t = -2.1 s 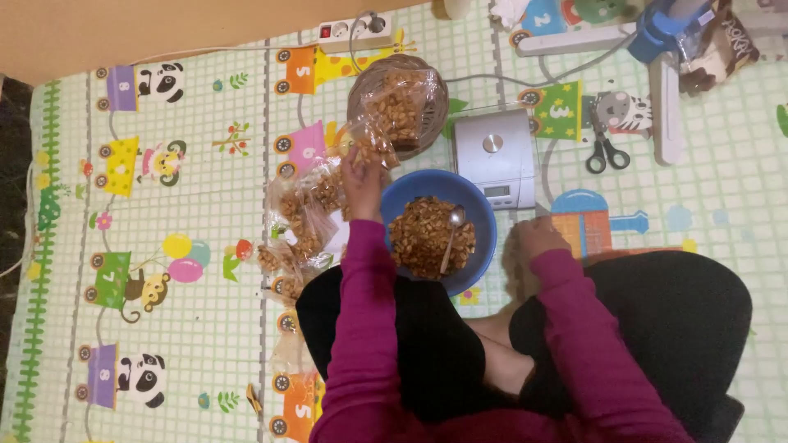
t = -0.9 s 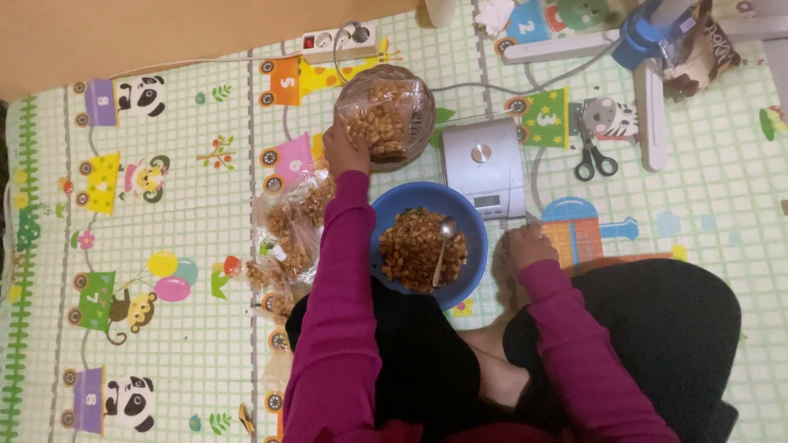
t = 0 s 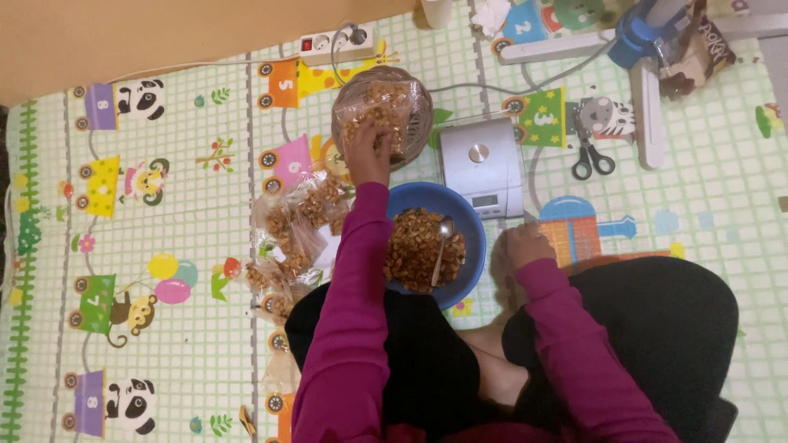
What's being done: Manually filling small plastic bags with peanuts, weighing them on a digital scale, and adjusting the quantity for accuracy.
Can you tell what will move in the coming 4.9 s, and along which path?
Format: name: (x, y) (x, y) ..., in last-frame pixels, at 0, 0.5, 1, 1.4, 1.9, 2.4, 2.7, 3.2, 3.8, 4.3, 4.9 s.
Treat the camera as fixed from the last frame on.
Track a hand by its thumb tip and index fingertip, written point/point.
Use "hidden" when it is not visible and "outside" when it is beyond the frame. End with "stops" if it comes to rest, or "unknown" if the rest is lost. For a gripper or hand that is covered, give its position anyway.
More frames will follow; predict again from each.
filled clear bag of peanuts: (372, 122) (373, 123) (373, 125) (373, 139) stops
small clear bag of peanuts: hidden hidden hidden hidden hidden hidden hidden hidden hidden (282, 227) (381, 231)
left hand: (388, 137)/(388, 133) (396, 147)/(387, 126) (401, 157)/(389, 124) (394, 201)/(377, 175) (353, 292)/(342, 273) (353, 289)/(346, 282) (353, 289)/(346, 282) (354, 288)/(348, 279) (309, 238)/(292, 223) (289, 234)/(270, 222) (381, 247)/(373, 229)
right hand: (518, 243)/(517, 239) (517, 243)/(517, 237) (518, 240)/(519, 239) (515, 249)/(518, 240) (515, 255)/(522, 234) (512, 264)/(520, 240) (514, 269)/(518, 244) (512, 277)/(514, 247) (510, 270)/(506, 263) (514, 273)/(509, 263) (503, 254)/(504, 245)

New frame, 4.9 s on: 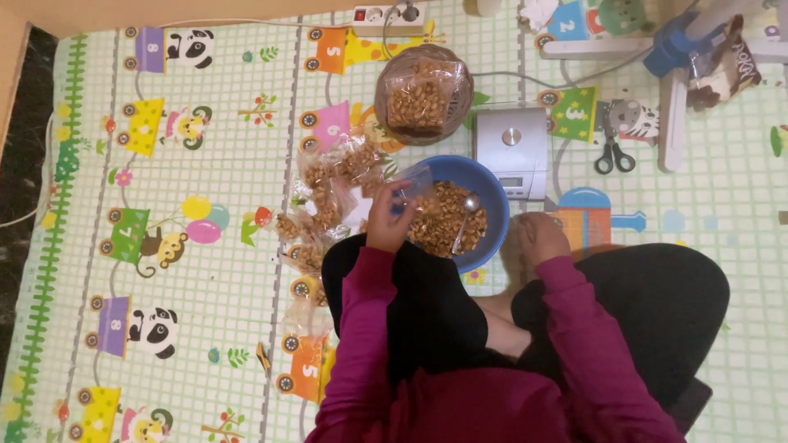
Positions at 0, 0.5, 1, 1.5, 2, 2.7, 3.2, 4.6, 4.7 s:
small clear bag of peanuts: (414, 188) (464, 234) (512, 150) (514, 140) stops
left hand: (414, 201)/(409, 184) (460, 234)/(463, 211) (453, 228)/(455, 214) stops
right hand: (521, 226)/(522, 218) (478, 228)/(473, 219) (537, 143)/(536, 143) (551, 172)/(566, 158) (549, 206)/(548, 195) (547, 211)/(547, 196) (550, 212)/(546, 201) (541, 207)/(553, 190) (548, 184)/(561, 179)

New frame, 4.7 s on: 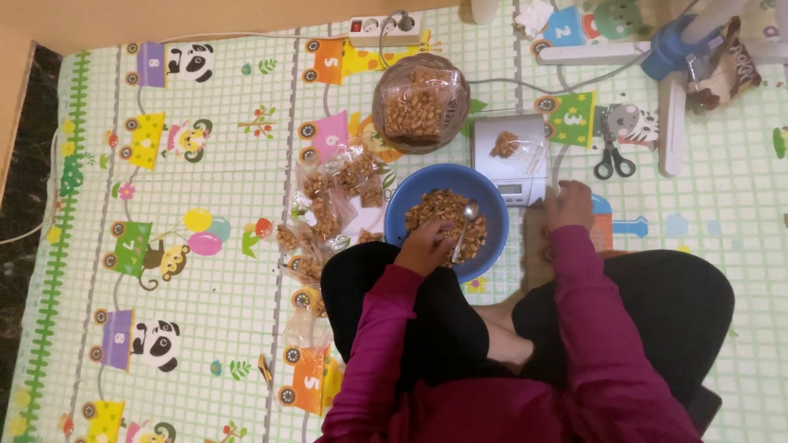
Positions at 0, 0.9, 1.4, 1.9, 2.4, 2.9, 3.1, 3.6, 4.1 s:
small clear bag of peanuts: (512, 146) (519, 180) (486, 251) (456, 232) (414, 207) (412, 204) stops
metal spoon: (464, 228) (464, 228) (464, 228) (464, 228) (462, 224) (465, 227) (466, 228) (478, 218) (453, 230)
left hand: (452, 239)/(453, 226) (459, 237)/(451, 213) (499, 278)/(491, 228) (475, 236)/(465, 210) (406, 209)/(417, 190) (406, 206)/(418, 191) (408, 205)/(416, 190) (405, 203)/(418, 190) (402, 201)/(411, 187)
right hand: (546, 189)/(559, 183) (534, 171)/(536, 171) (503, 262)/(500, 259) (503, 246)/(500, 239) (455, 252)/(455, 250) (446, 245)/(440, 243) (459, 234)/(462, 225) (499, 218)/(489, 208) (465, 241)/(457, 231)

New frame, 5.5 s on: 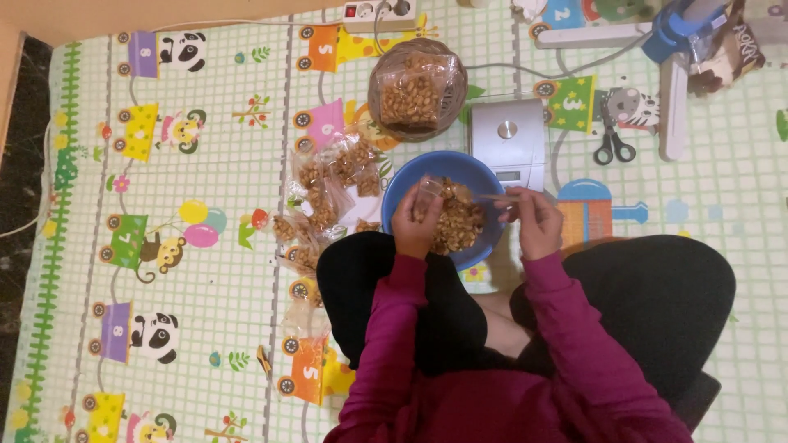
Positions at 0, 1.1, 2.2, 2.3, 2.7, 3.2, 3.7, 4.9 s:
small clear bag of peanuts: (426, 198) (402, 193) (398, 194) (397, 194) (404, 195) (437, 204) (430, 200) (428, 199)
metal spoon: (483, 198) (473, 198) (443, 234) (442, 235) (452, 223) (489, 179) (492, 181) (477, 228)
left hand: (442, 198)/(424, 179) (414, 191)/(397, 174) (406, 193)/(395, 175) (407, 192)/(395, 175) (413, 192)/(400, 175) (457, 204)/(440, 183) (445, 200)/(429, 182) (441, 198)/(427, 181)
right hand: (526, 192)/(509, 190) (500, 198)/(485, 191) (453, 239)/(442, 234) (455, 237)/(444, 234) (481, 221)/(469, 216) (544, 183)/(525, 180) (540, 190)/(519, 183) (493, 224)/(482, 221)

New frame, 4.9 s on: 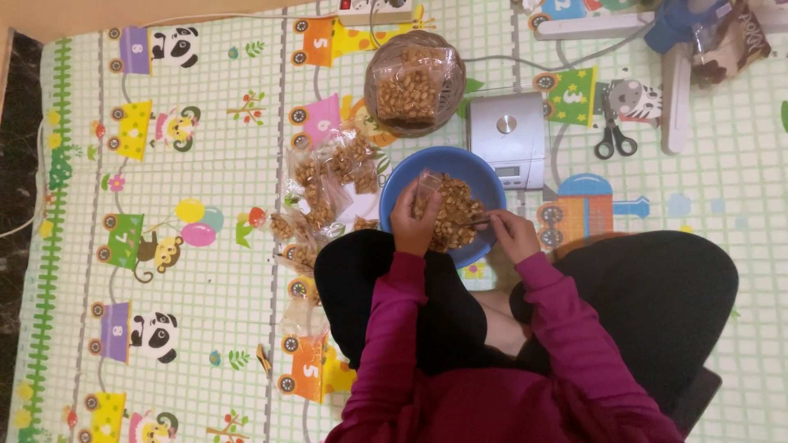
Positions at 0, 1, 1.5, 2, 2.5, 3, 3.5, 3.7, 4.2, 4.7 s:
small clear bag of peanuts: (425, 194) (436, 199) (436, 198) (411, 197) (410, 189) stops
metal spoon: (475, 223) (488, 175) (480, 177) (479, 218) (478, 218) (479, 207) (463, 213) (458, 216) (462, 226) (465, 237)
left hand: (438, 193)/(424, 176) (454, 200)/(438, 179) (454, 201)/(436, 175) (383, 194)/(411, 172) (416, 192)/(406, 173) stops
right hand: (492, 218)/(481, 216) (550, 176)/(527, 171) (539, 187)/(514, 180) (501, 220)/(492, 214) (499, 224)/(496, 215) (502, 211)/(494, 204) (488, 223)/(473, 211) (488, 227)/(474, 217) (495, 229)/(479, 219) (491, 234)/(476, 228)

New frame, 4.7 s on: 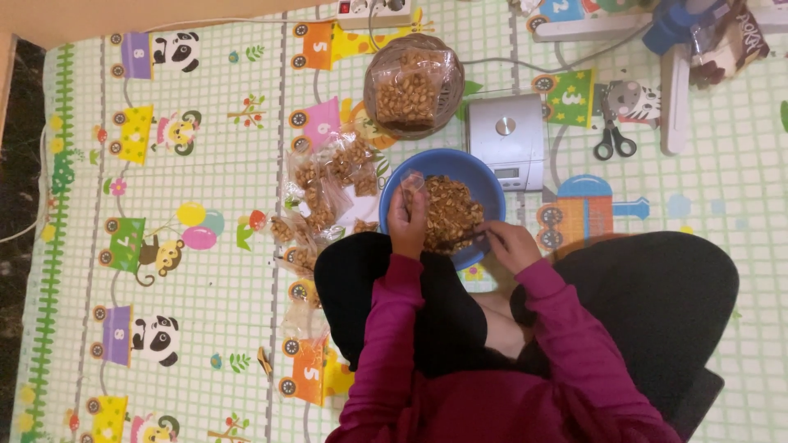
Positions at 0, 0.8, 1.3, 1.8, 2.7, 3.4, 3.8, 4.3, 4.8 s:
small clear bag of peanuts: (412, 190) (412, 190) (413, 191) (412, 190) (435, 199) (442, 204) (420, 196) (422, 198) (463, 218)
metal spoon: (465, 239) (482, 219) (476, 228) (471, 237) (492, 185) (478, 197) (497, 180) (481, 229) (485, 230)
left hand: (417, 195)/(409, 176) (419, 196)/(411, 178) (419, 195)/(412, 178) (419, 195)/(414, 178) (451, 201)/(432, 180) (462, 205)/(441, 179) (420, 193)/(422, 175) (436, 197)/(424, 179) (482, 236)/(467, 199)
right hand: (491, 236)/(476, 230) (513, 220)/(498, 213) (503, 230)/(486, 222) (496, 232)/(482, 228) (545, 194)/(529, 183) (517, 205)/(498, 195) (554, 197)/(533, 185) (507, 234)/(498, 223) (480, 223)/(487, 206)

